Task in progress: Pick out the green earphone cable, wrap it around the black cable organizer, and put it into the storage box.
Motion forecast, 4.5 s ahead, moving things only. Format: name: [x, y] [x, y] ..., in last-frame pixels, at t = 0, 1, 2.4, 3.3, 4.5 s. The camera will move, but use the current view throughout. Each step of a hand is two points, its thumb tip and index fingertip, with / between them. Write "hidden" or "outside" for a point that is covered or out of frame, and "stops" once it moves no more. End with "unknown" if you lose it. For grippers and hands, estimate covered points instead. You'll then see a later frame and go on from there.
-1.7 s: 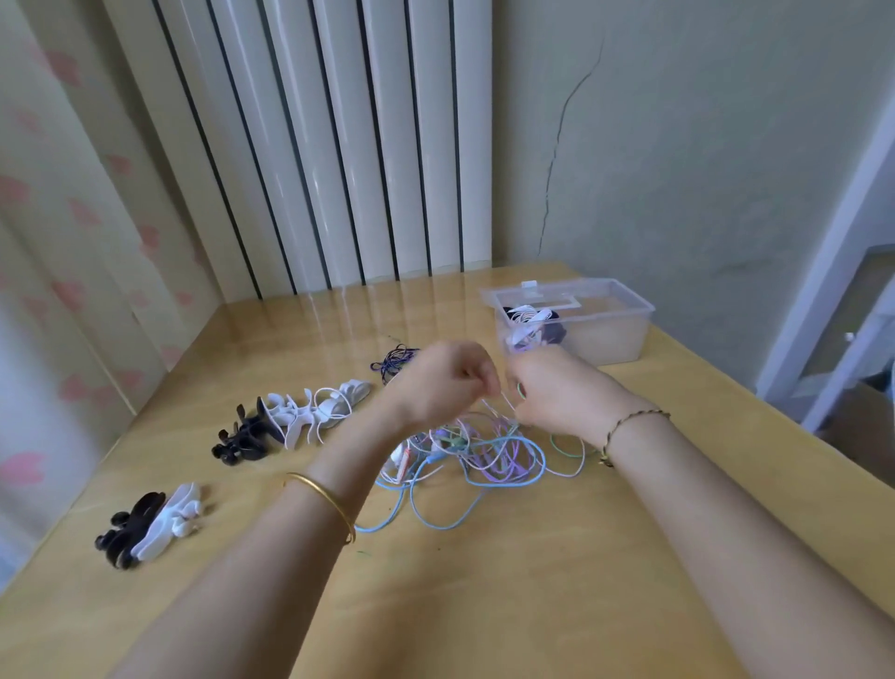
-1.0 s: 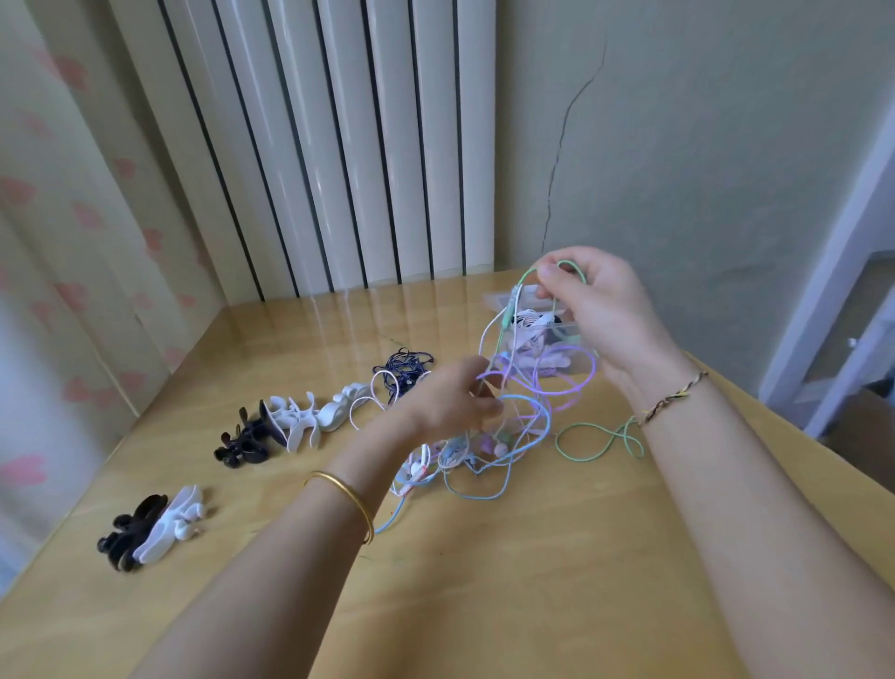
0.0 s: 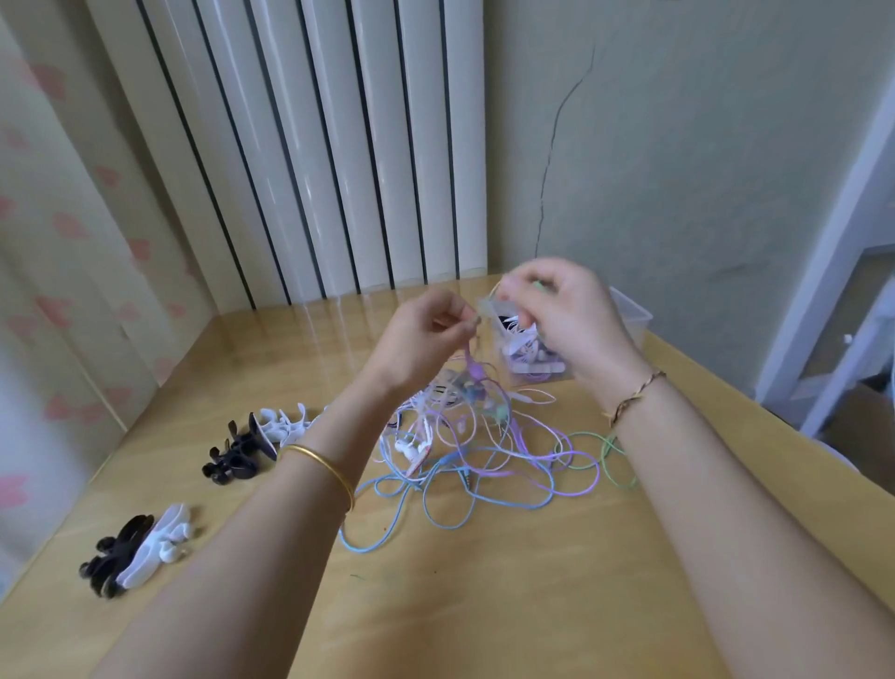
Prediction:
green earphone cable: [510, 301] [559, 276] [680, 574] [605, 569] [558, 569]
tangle of purple, blue and white earphones: [468, 437] [480, 455] stops
left hand: [465, 326]/[473, 325] [486, 308]/[504, 319] [549, 563]/[586, 569] [468, 361]/[485, 373] [413, 341]/[415, 325]
right hand: [502, 281]/[504, 294] [596, 215]/[591, 232] [663, 425]/[649, 424] [506, 363]/[499, 332] [423, 389]/[430, 403]

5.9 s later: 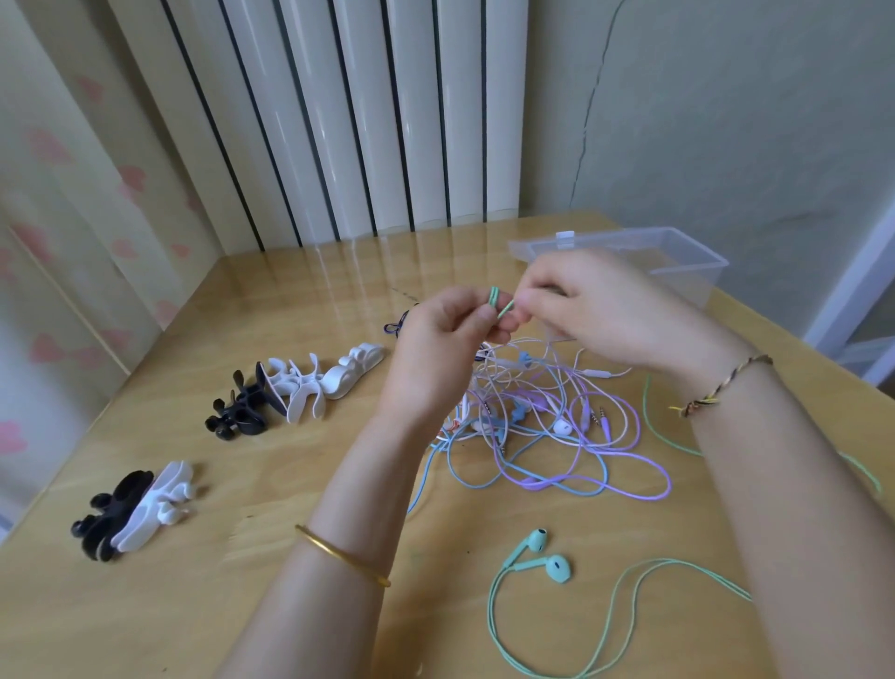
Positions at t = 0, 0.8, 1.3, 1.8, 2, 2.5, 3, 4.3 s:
green earphone cable: [622, 567] [464, 290] [446, 286] [492, 302] [443, 296] [476, 300] [620, 475] [469, 311]
left hand: [486, 310]/[517, 308] [458, 297]/[479, 288] [442, 270]/[458, 253] [482, 288]/[518, 306] [438, 277]/[457, 265] [463, 289]/[493, 302] [489, 304]/[506, 340] [467, 281]/[498, 311]
right hand: [512, 292]/[514, 316] [494, 299]/[489, 321] [464, 332]/[468, 359] [512, 274]/[504, 296] [472, 354]/[471, 385] [501, 291]/[496, 316] [499, 310]/[499, 329] [502, 282]/[498, 301]

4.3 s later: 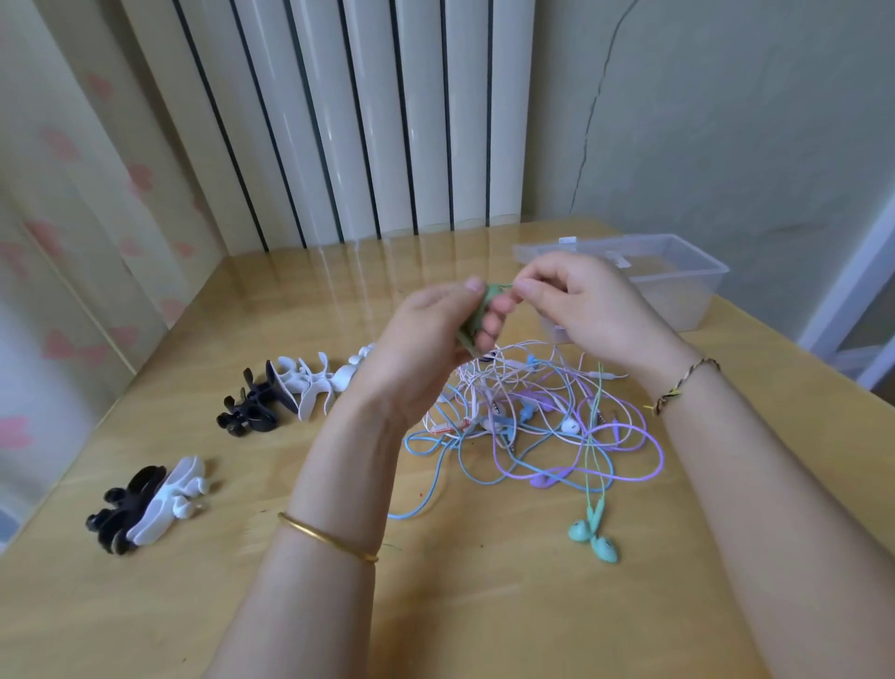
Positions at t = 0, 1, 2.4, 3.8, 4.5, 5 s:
green earphone cable: [482, 311] [415, 276] [443, 285] [449, 339] [447, 338] [441, 334]
left hand: [482, 281]/[513, 311] [425, 285]/[435, 257] [459, 284]/[466, 267] [441, 287]/[470, 325] [422, 267]/[452, 320] [405, 271]/[428, 302]
right hand: [513, 284]/[511, 302] [493, 365]/[485, 381] [490, 350]/[477, 354] [462, 310]/[468, 314] [443, 304]/[448, 304] [425, 303]/[438, 303]

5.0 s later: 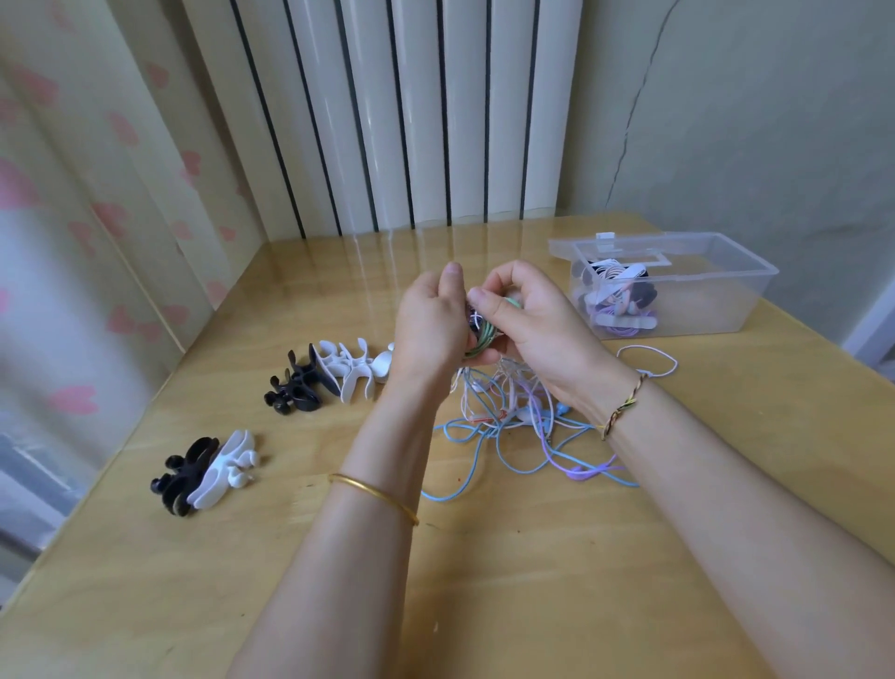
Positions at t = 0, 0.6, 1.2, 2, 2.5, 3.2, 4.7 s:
green earphone cable: [485, 325] [406, 320] [405, 332] [560, 284] [573, 274] [563, 293] [559, 295]
black cable organizer: [309, 372] [309, 372] [320, 379] [504, 315] [532, 311] [508, 299] [552, 322]
left hand: [452, 261]/[474, 293] [372, 274]/[382, 302] [302, 368]/[291, 356] [510, 330]/[515, 286] [539, 314]/[522, 300] [521, 313]/[519, 310] [551, 336]/[574, 316]
right hand: [471, 293]/[485, 294] [387, 300]/[380, 298] [407, 310]/[400, 313] [563, 262]/[561, 258] [578, 254]/[573, 252] [567, 271]/[550, 268] [553, 273]/[548, 265]

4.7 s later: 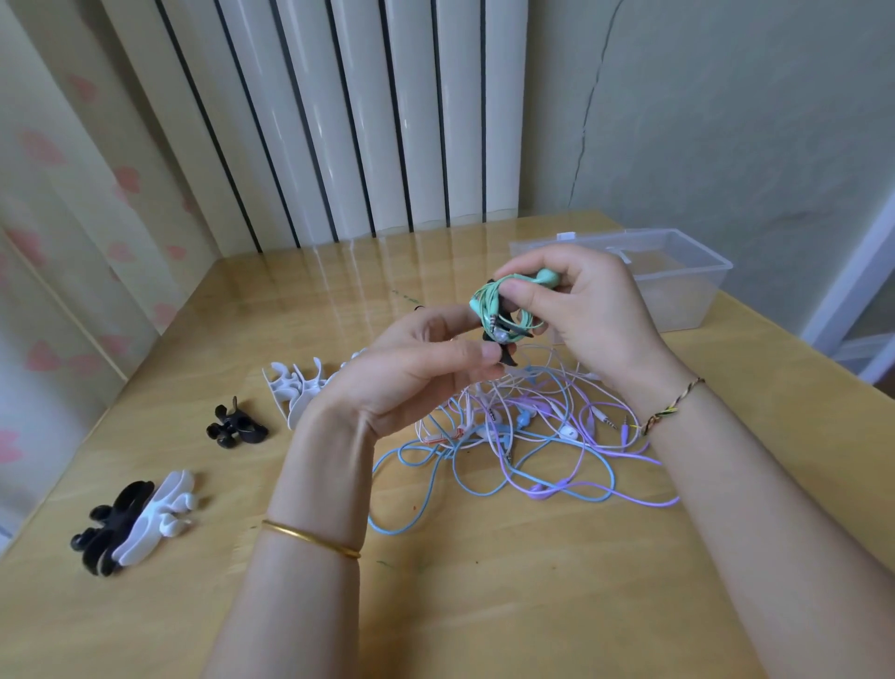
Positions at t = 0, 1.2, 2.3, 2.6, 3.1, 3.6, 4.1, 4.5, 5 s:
green earphone cable: [506, 307] [469, 319] [493, 312] [488, 310] [494, 311] [486, 309] [489, 314] stops
black cable organizer: [499, 336] [473, 335] [480, 348] [479, 347] [491, 325] [489, 329] [487, 342] [485, 353] hidden
left hand: [498, 351]/[523, 327] [473, 331]/[486, 330] [493, 329]/[499, 315] [483, 318]/[481, 320] [483, 321]/[496, 286] [471, 320]/[486, 299] [470, 312]/[487, 300] [470, 321]/[487, 316] [470, 315]/[478, 307]
right hand: [500, 283]/[493, 276] [463, 296]/[456, 280] [491, 310]/[477, 288] [488, 307]/[480, 284] [499, 318]/[479, 273] [503, 314]/[488, 289] [511, 338]/[513, 322] [500, 331]/[490, 319] [520, 330]/[506, 316]

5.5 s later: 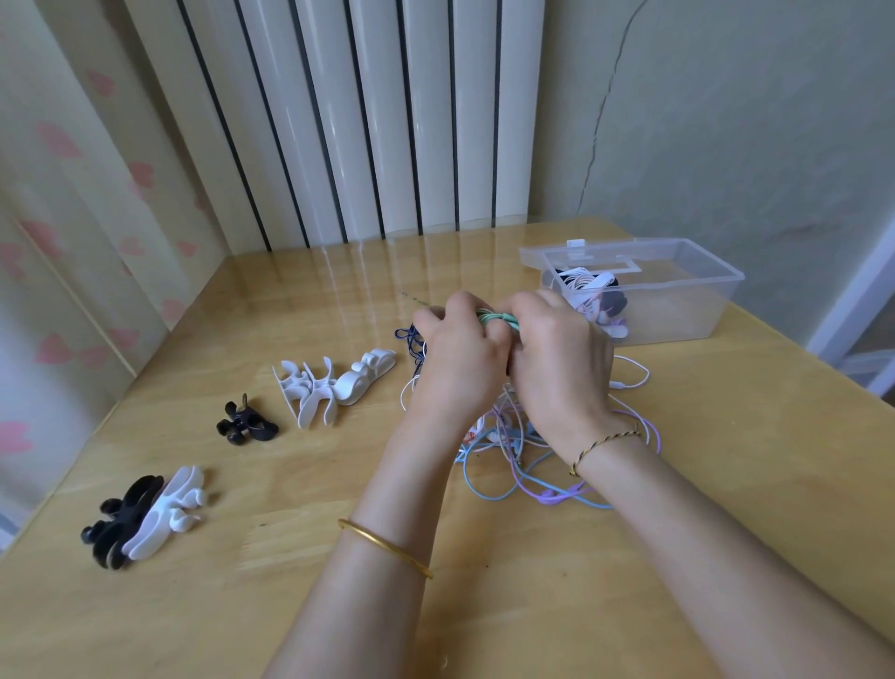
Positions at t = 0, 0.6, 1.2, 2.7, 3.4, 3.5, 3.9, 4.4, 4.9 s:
green earphone cable: [498, 321] [497, 324] [487, 323] [493, 332] [471, 328] [461, 327] [487, 339] [567, 328] [635, 320]
black cable organizer: hidden [503, 360] [480, 354] [483, 342] [464, 327] [456, 323] [480, 335] [561, 318] [645, 299]
left hand: [484, 315]/[490, 306] [501, 319]/[501, 322] [492, 315]/[489, 323] [483, 304]/[479, 279] [431, 286]/[442, 309] [417, 285]/[433, 310] [446, 302]/[458, 308] [536, 287]/[519, 313] [649, 334]/[635, 287]
right hand: [521, 329]/[508, 311] [522, 323]/[510, 306] [510, 329]/[484, 318] [499, 298]/[484, 296] [489, 303]/[479, 303] [479, 305]/[477, 308] [482, 298]/[516, 327] [580, 289]/[599, 290] [647, 288]/[667, 290]

